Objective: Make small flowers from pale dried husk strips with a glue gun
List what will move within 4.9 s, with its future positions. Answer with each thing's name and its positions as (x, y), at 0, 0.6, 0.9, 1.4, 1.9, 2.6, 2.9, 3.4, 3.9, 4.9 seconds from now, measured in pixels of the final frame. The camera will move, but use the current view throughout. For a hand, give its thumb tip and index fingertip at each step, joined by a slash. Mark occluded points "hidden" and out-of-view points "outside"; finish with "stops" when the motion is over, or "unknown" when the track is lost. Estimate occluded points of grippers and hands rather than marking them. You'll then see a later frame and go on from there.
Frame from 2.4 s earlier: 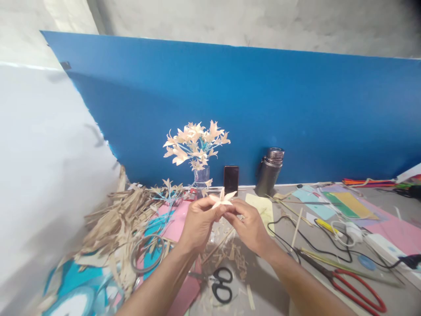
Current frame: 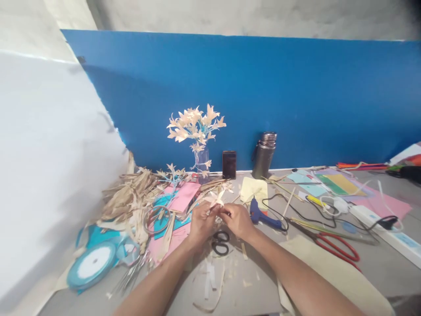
star-shaped husk flower on a thin stem: (216, 199) (217, 196) (219, 195) (217, 197) (218, 193) (215, 190) (213, 188) (205, 189) (189, 194) (165, 220)
left hand: (218, 205)/(221, 211) (219, 206)/(221, 210) (218, 206)/(222, 211) (216, 204)/(220, 212) (218, 208)/(222, 212) (216, 208)/(219, 206) (217, 209)/(220, 213) (216, 211)/(218, 217) (204, 213)/(208, 216) (173, 228)/(180, 228)
right hand: (219, 211)/(220, 217) (221, 215)/(222, 220) (221, 218)/(220, 223) (219, 217)/(218, 217) (218, 219)/(220, 226) (219, 219)/(219, 224) (219, 217)/(219, 222) (216, 221)/(217, 225) (219, 219)/(221, 225) (186, 179)/(189, 181)

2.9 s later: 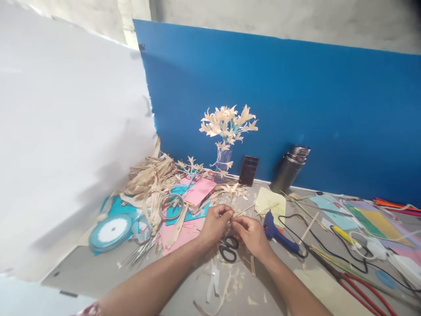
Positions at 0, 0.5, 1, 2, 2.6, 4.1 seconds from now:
star-shaped husk flower on a thin stem: (232, 190) (226, 189) (209, 190) (183, 209) (195, 208) (197, 171)
small blue-stemmed sprig of husk flowers: (191, 168) (191, 168) (191, 168) (189, 166) (191, 167) (204, 161)
thin tape ring: (172, 207) (172, 207) (172, 207) (172, 207) (187, 197) (201, 219)
left hand: (234, 213)/(235, 218) (234, 215)/(235, 222) (222, 214)/(225, 218) (189, 220)/(195, 222) (185, 227)/(191, 234) (174, 207)/(177, 209)
right hand: (233, 222)/(231, 227) (232, 225)/(230, 229) (234, 224)/(234, 231) (208, 174)/(209, 178) (209, 166)/(211, 169) (219, 174)/(220, 177)

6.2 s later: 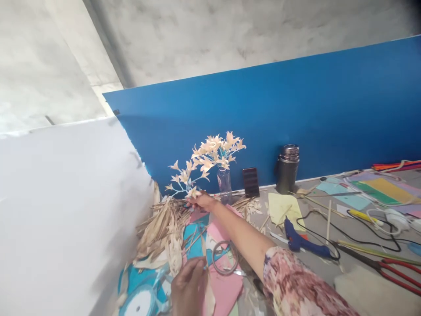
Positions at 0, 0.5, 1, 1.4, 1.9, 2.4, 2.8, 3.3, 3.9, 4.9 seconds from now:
star-shaped husk flower on a thin stem: (193, 192) (208, 184) (202, 184) (206, 219) (266, 211) (273, 231) (275, 242) (270, 240) (278, 235) (278, 224)
small blue-stemmed sprig of husk flowers: (186, 178) (192, 186) (190, 187) (196, 186) stops
small folded pink sheet: (220, 225) (220, 225) (220, 225) (227, 226) stops
left hand: (202, 261)/(203, 262) (209, 265)/(209, 265) (201, 272)/(202, 272) (230, 256)/(229, 251) (267, 239)/(267, 242) (268, 248)/(272, 252) (266, 247)/(271, 252) (268, 249)/(270, 253) (269, 249)/(271, 252) (267, 247)/(269, 256)
right hand: (187, 198)/(188, 201) (194, 198)/(195, 197) (190, 189)/(192, 188) (233, 215)/(235, 219) (264, 237)/(262, 236) (268, 240)/(270, 248) (269, 241)/(270, 248) (272, 241)/(274, 251) (267, 243)/(266, 245) (272, 229)/(276, 236)

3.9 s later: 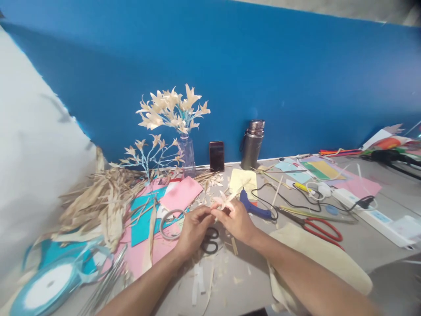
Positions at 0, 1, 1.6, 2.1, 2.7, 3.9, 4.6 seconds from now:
star-shaped husk flower on a thin stem: (226, 202) (230, 193) (211, 209) (210, 206) (216, 188) (218, 183) (215, 192)
left hand: (215, 215)/(218, 218) (214, 213)/(215, 222) (213, 213)/(214, 216) (213, 214)/(213, 221) (208, 211)/(210, 205) (215, 215)/(213, 210) (215, 217)/(217, 213)
right hand: (215, 209)/(214, 212) (224, 198)/(227, 204) (217, 217)/(216, 223) (214, 222)/(217, 230) (215, 211)/(214, 213) stops

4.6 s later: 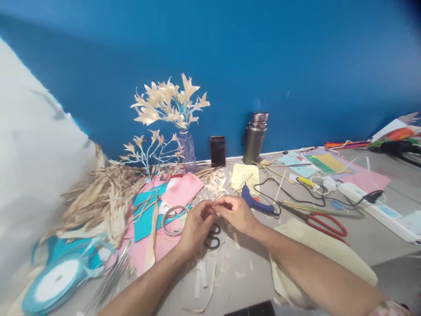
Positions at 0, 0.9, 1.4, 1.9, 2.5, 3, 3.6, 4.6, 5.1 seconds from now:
star-shaped husk flower on a thin stem: (216, 189) (232, 175) (236, 161) (246, 159) (300, 136) (268, 158) (269, 158) (234, 143) (230, 142)
left hand: (216, 214)/(218, 209) (215, 211)/(216, 209) (183, 198)/(190, 193) (201, 205)/(206, 202) (203, 212)/(203, 222) (209, 213)/(203, 226) stops
right hand: (215, 207)/(214, 211) (226, 192)/(224, 197) (234, 186)/(233, 185) (241, 178)/(238, 178) (284, 156)/(282, 156) (269, 173)/(268, 175) (267, 172)/(265, 173) (231, 156)/(233, 156) (228, 156)/(231, 153)

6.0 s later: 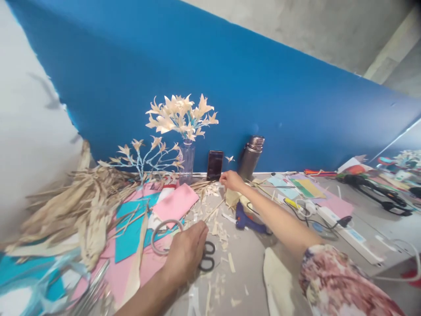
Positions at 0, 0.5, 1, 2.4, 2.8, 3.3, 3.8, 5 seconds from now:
right hand: (223, 181)/(221, 183) (212, 189)/(211, 191) (218, 201)/(218, 203) (211, 223)/(208, 223) (209, 220)/(210, 225) (208, 220)/(211, 228) (224, 196)/(226, 204) (212, 235)/(214, 233)

